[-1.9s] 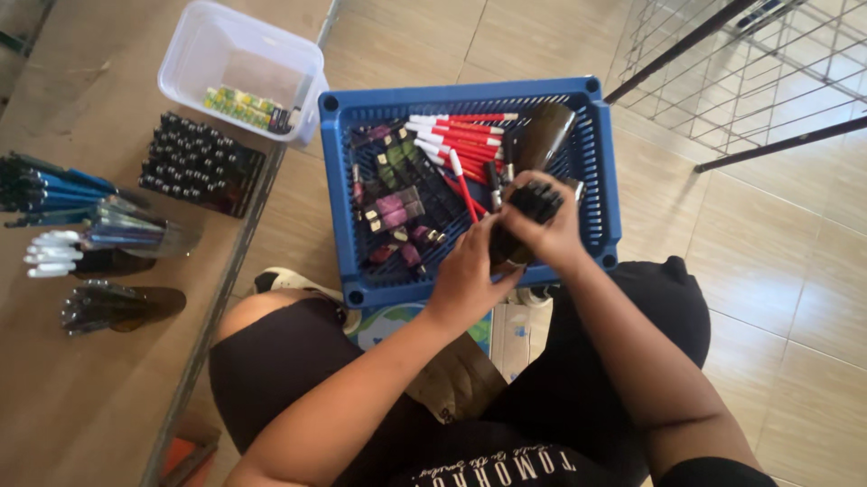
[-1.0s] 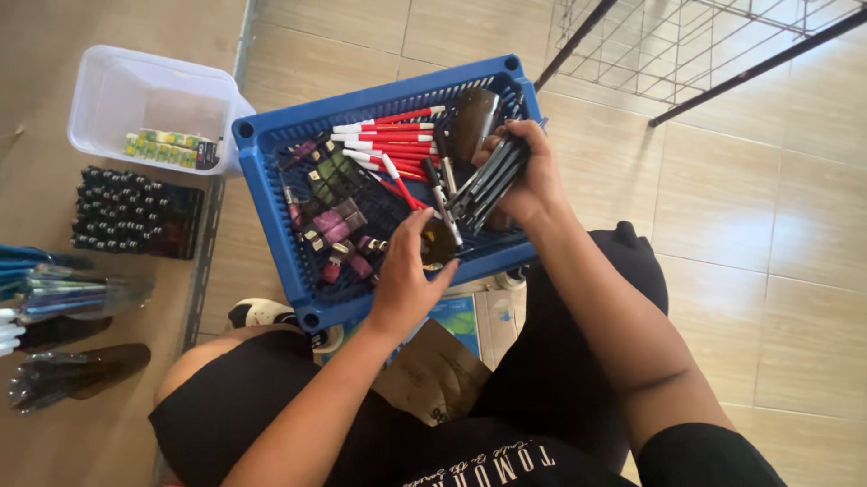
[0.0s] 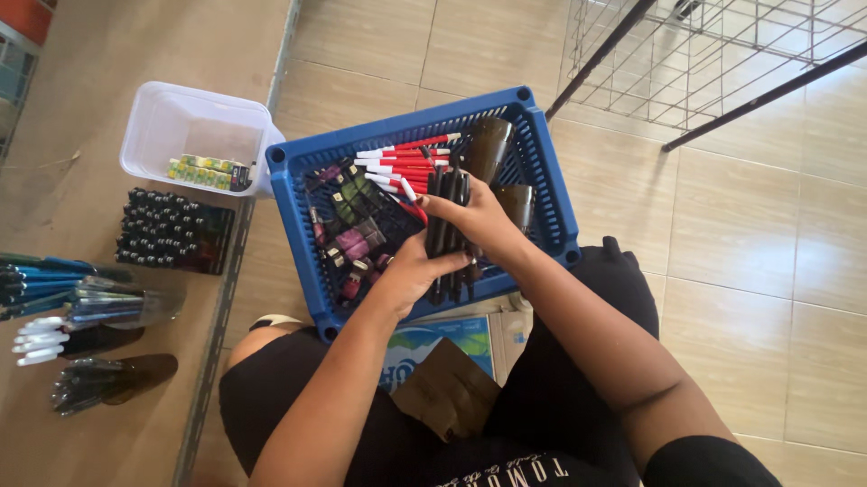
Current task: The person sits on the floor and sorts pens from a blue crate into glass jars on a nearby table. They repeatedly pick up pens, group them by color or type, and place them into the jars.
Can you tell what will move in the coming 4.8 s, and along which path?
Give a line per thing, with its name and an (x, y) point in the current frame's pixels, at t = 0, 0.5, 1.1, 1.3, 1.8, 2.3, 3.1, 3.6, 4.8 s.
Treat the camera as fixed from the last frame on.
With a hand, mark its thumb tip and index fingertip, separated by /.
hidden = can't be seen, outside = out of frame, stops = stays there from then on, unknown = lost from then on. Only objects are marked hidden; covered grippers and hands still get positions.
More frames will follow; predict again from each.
bundle of black pens: (448, 230) (361, 198) (330, 208) (332, 204) (310, 189) (265, 206) (261, 220) (261, 225) (250, 200)
blue pen: hidden (495, 114) (493, 173) (504, 178) hidden hidden (472, 227) (218, 247) (54, 242)
left hand: (467, 259)/(467, 236) (393, 214)/(394, 198) (360, 221)/(361, 204) (363, 216)/(365, 200) (347, 201)/(345, 186) (294, 211)/(289, 196) (294, 223)/(292, 215) (297, 227)/(303, 222) (311, 233)/(304, 218)
right hand: (427, 202)/(430, 190) (504, 141)/(487, 129) (506, 192)/(493, 186) (518, 203)/(506, 196) (512, 243)/(505, 235) (483, 271)/(492, 269) (502, 230)/(492, 232) (297, 243)/(276, 230) (67, 254)/(66, 248)

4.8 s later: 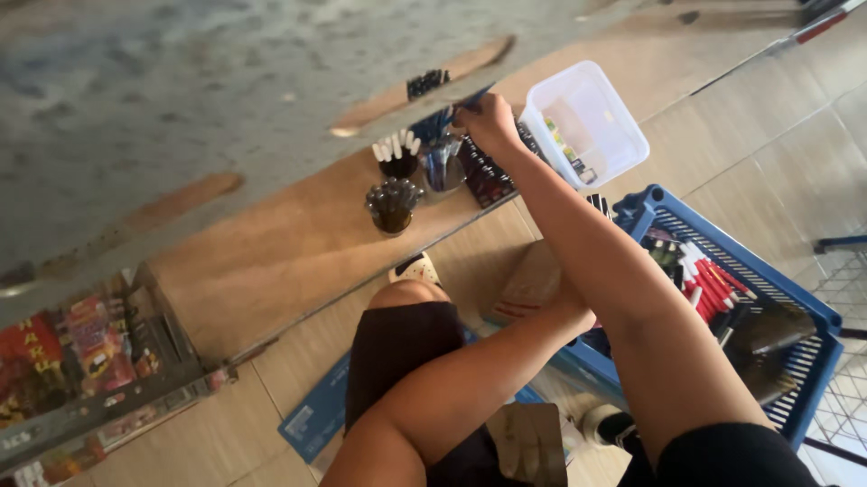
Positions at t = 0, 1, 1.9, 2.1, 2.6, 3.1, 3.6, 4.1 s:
bundle of black pens: (599, 207) (673, 277) (719, 312) (719, 312) (714, 315) (714, 316) (704, 317) (700, 315)
left hand: (616, 266)/(615, 251) (683, 310)/(690, 296) (732, 337)/(741, 334) (740, 337)/(749, 332) (734, 334)/(741, 331) (724, 336)/(741, 327) (706, 336)/(712, 336) (696, 338)/(711, 338)
right hand: (459, 117)/(457, 112) (740, 298)/(733, 277) (777, 332)/(764, 326) (816, 342)/(803, 332) (758, 341)/(752, 333) (743, 346)/(736, 328) (711, 349)/(702, 341) (718, 340)/(708, 330)

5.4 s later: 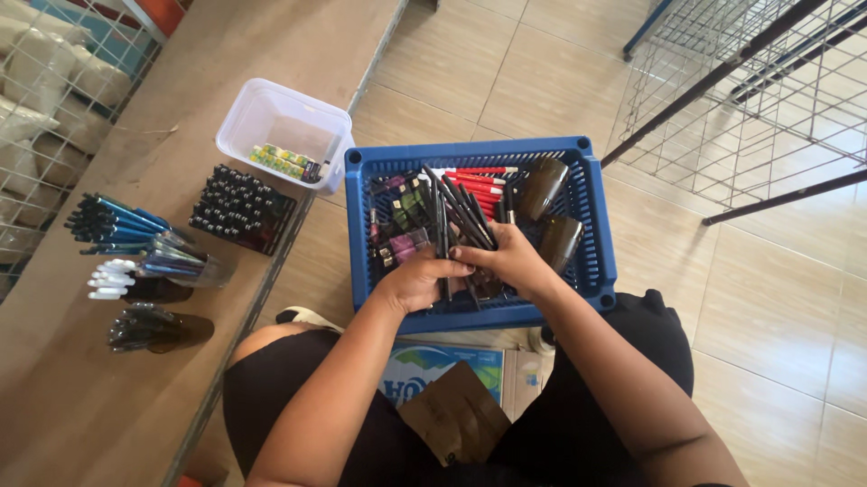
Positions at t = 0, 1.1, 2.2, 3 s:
bundle of black pens: (454, 227) (466, 219) (548, 222) (503, 264)
left hand: (464, 269)/(472, 244) (464, 240)/(478, 213) (486, 247)/(485, 251) (493, 279)/(489, 224)
right hand: (459, 252)/(457, 245) (473, 227)/(472, 233) (515, 239)/(519, 227) (494, 281)/(507, 240)

